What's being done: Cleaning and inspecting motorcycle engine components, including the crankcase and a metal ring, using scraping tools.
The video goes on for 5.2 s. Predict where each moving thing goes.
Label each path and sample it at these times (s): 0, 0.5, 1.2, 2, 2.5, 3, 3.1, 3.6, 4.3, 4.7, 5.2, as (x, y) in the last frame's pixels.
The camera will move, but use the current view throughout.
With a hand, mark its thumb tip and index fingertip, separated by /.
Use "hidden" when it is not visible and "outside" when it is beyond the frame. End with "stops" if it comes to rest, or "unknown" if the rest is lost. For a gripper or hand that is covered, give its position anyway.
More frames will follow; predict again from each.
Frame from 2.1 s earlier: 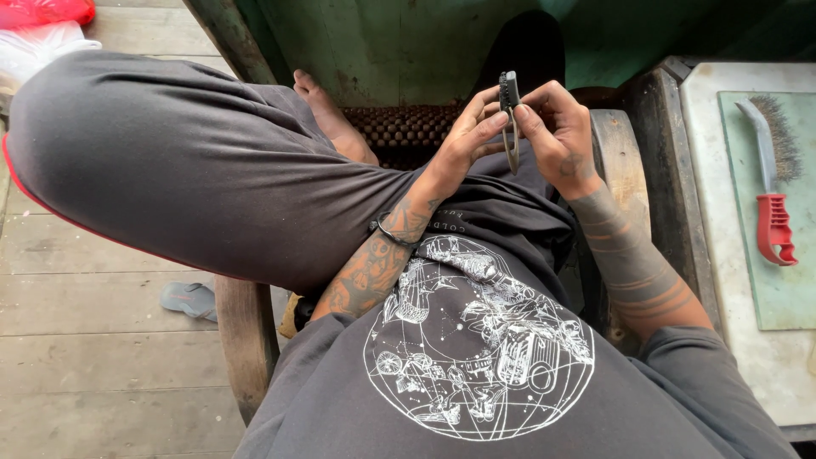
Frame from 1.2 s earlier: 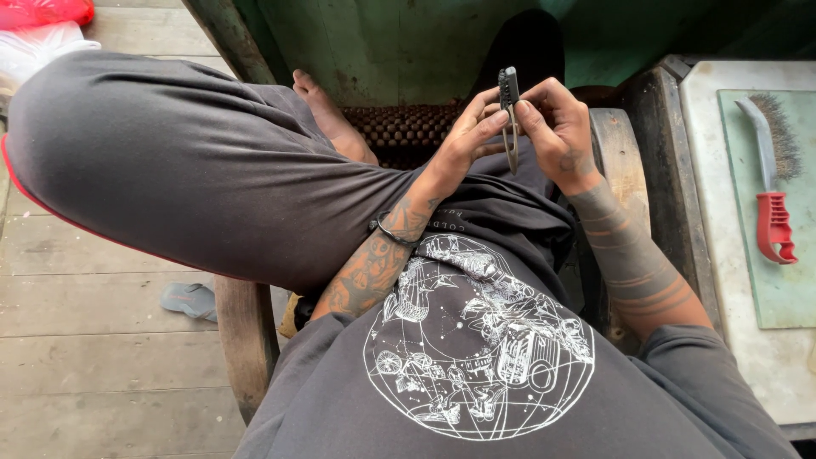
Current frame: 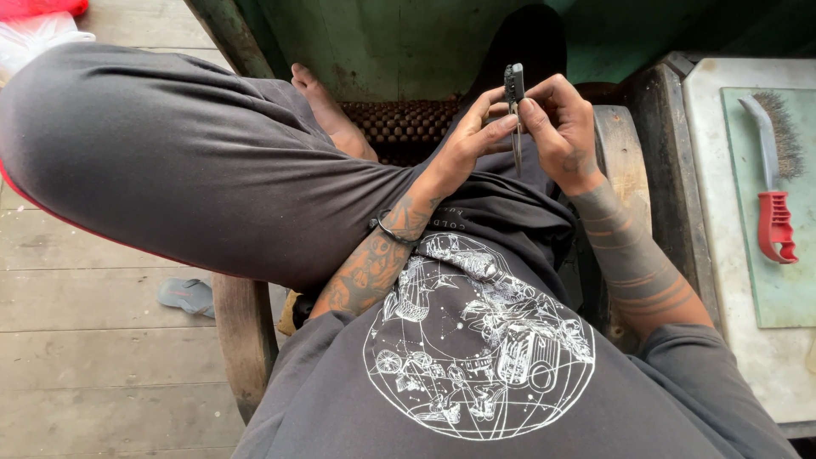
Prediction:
small black brush: (515, 87) (511, 80) (514, 84) (531, 83) (509, 96) (510, 98) (509, 101) (509, 104) (520, 91) (515, 98) (511, 89)
left hand: (507, 119)/(516, 87) (510, 123)/(519, 94) (514, 126)/(523, 95) (506, 121)/(517, 79) (495, 114)/(508, 73) (495, 115)/(510, 72) (495, 115)/(509, 73) (493, 116)/(508, 71) (495, 120)/(510, 71) (492, 116)/(508, 66) (489, 128)/(504, 81)

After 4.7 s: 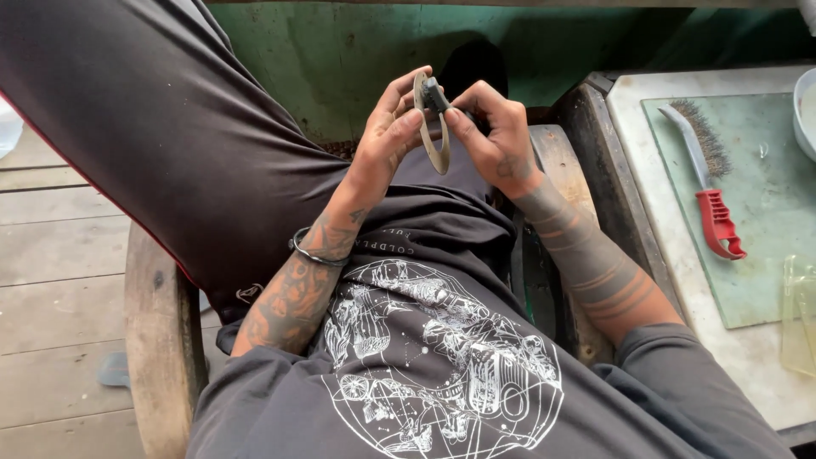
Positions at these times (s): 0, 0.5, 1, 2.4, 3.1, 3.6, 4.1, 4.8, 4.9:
flat metal ring: (431, 126) (433, 135) (436, 135) (435, 138) (439, 134) (441, 139) stops
left hand: (415, 116)/(428, 71) (417, 130)/(429, 89) (417, 129)/(426, 85) (415, 118)/(429, 79) (421, 123)/(432, 82) stops
right hand: (449, 117)/(454, 119) (447, 109)/(450, 112) (445, 100)/(447, 103) (441, 112)/(444, 116) (445, 104)/(448, 107) (441, 108)/(445, 112) (446, 105)/(448, 110) stops

